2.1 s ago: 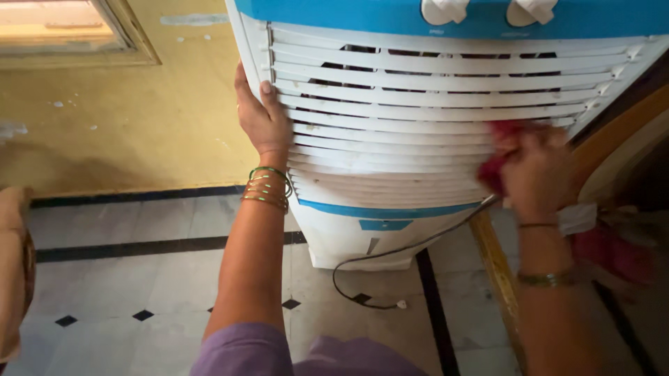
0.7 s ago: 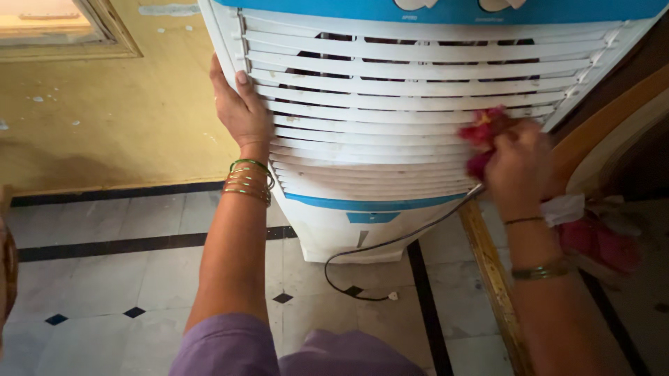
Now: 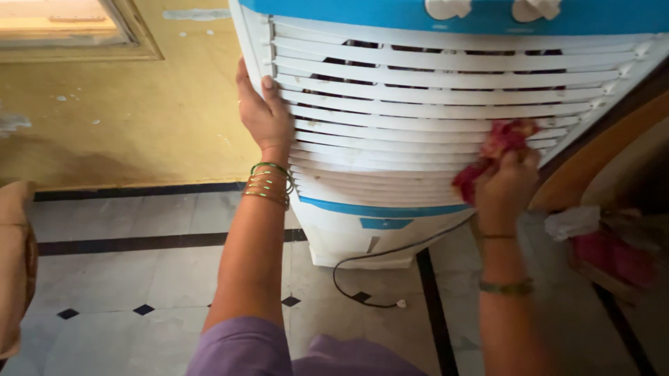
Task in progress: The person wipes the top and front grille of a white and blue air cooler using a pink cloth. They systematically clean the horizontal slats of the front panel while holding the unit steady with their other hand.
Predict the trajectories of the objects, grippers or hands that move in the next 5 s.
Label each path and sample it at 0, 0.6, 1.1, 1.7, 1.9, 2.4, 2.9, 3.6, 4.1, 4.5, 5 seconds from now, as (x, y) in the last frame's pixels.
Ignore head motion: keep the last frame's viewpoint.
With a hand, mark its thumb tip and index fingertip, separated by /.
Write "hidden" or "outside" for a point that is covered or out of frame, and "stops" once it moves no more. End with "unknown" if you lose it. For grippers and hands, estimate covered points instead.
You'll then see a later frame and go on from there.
pink and yellow cloth: (494, 155) (329, 155) (346, 150) (358, 168) (322, 164) (331, 164) (354, 165) (369, 167) (495, 171) (433, 168) (519, 168)
right hand: (493, 160)/(503, 147) (337, 167)/(338, 142) (356, 148)/(362, 139) (358, 155)/(363, 133) (330, 154)/(337, 127) (346, 163)/(349, 137) (368, 159)/(370, 134) (381, 158)/(387, 143) (505, 162)/(509, 145) (445, 165)/(445, 150) (544, 161)/(544, 147)

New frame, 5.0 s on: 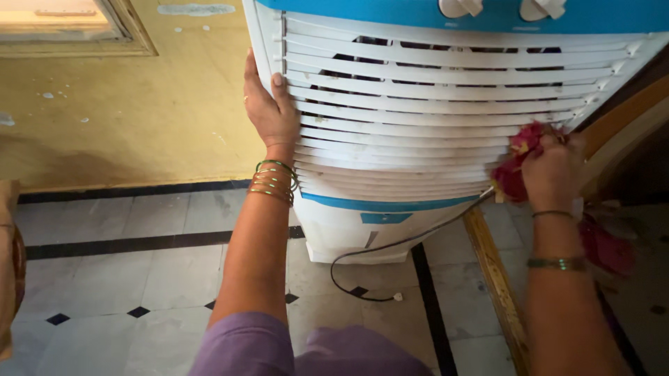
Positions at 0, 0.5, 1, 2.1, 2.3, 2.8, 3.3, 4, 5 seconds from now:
pink and yellow cloth: (517, 159) (472, 156) (504, 157) (463, 166) (498, 162) (487, 161) (459, 169) (512, 163) (506, 162)
right hand: (541, 152)/(541, 138) (486, 159)/(486, 152) (514, 153)/(533, 131) (482, 154)/(492, 133) (513, 146)/(523, 124) (500, 143)/(511, 120) (483, 152)/(494, 129) (530, 146)/(545, 121) (499, 135)/(500, 127)

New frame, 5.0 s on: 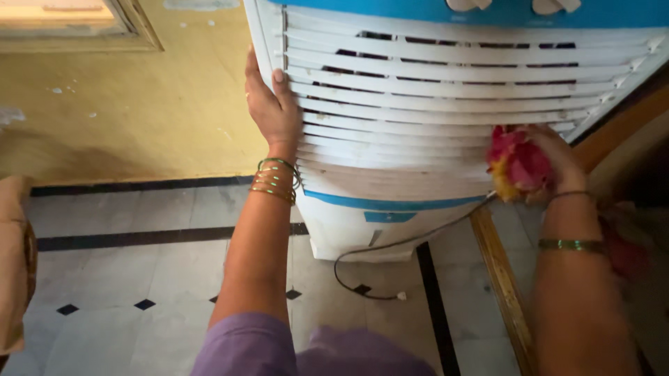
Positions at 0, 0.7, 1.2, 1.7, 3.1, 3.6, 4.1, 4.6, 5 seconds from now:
pink and yellow cloth: (517, 163) (475, 176) (445, 170) (514, 175) (452, 163) (404, 161) (338, 166) (476, 164) (435, 167)
left hand: (277, 72)/(252, 49) (276, 71)/(249, 48) (276, 71)/(250, 48) (276, 72)/(250, 47) (263, 65)/(237, 45) (275, 67)/(247, 44) stops
right hand: (510, 136)/(511, 127) (482, 159)/(486, 135) (458, 149)/(484, 127) (541, 166)/(580, 169) (458, 165)/(464, 152) (415, 149)/(422, 146) (334, 165)/(343, 147) (486, 170)/(483, 157) (451, 164)/(453, 151)

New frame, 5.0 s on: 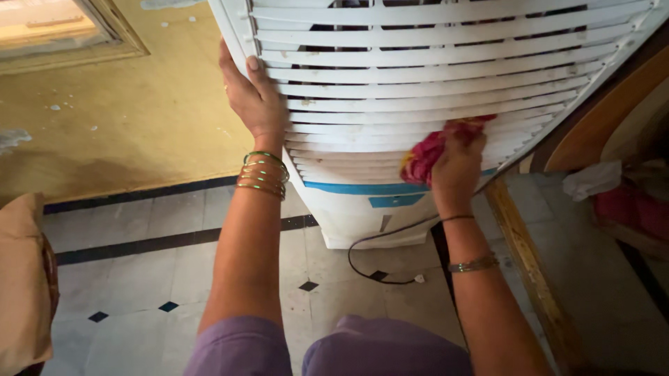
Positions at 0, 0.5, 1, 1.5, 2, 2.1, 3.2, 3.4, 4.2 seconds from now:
pink and yellow cloth: (436, 147) (430, 147) (497, 132) (494, 140) (473, 145) (493, 141) (461, 145) (426, 151) (528, 139)
right hand: (452, 143)/(454, 128) (440, 144)/(439, 123) (496, 132)/(506, 113) (500, 139)/(499, 124) (487, 145)/(481, 130) (510, 144)/(505, 127) (463, 151)/(468, 124) (440, 147)/(436, 125) (536, 129)/(532, 113)

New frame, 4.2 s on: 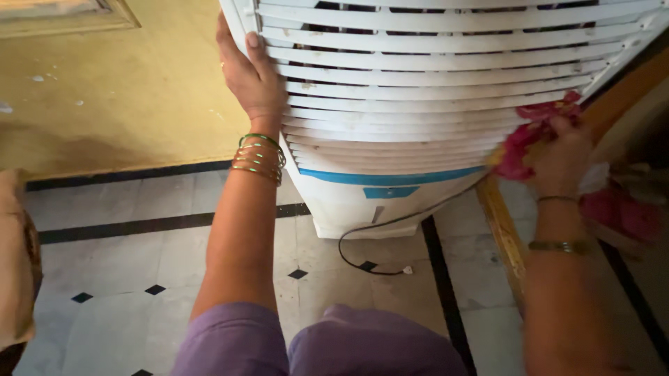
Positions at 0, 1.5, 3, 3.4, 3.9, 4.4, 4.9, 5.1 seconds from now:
pink and yellow cloth: (528, 136) (302, 168) (469, 135) (337, 134) (522, 132) (474, 147) (406, 157) (444, 174)
right hand: (537, 126)/(534, 110) (306, 175)/(298, 150) (465, 122)/(500, 114) (333, 138)/(331, 124) (538, 126)/(561, 115) (468, 154)/(481, 137) (414, 166)/(415, 146) (452, 173)/(466, 151)

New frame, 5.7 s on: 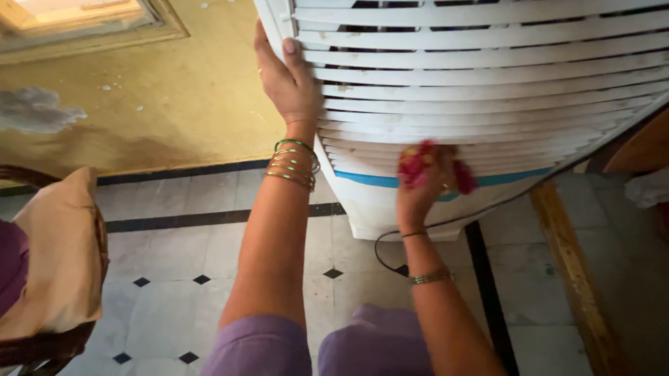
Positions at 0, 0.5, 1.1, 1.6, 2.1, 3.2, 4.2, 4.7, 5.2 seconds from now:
pink and yellow cloth: (426, 165) (502, 164) (498, 161) (443, 162) (389, 160) (378, 172) (336, 162) (391, 180) (410, 117)
right hand: (406, 167)/(435, 145) (526, 149)/(508, 143) (509, 145)/(517, 143) (456, 150)/(465, 149) (393, 161)/(398, 144) (376, 151)/(385, 146) (338, 152)/(343, 143) (391, 160)/(399, 155) (410, 120)/(432, 86)

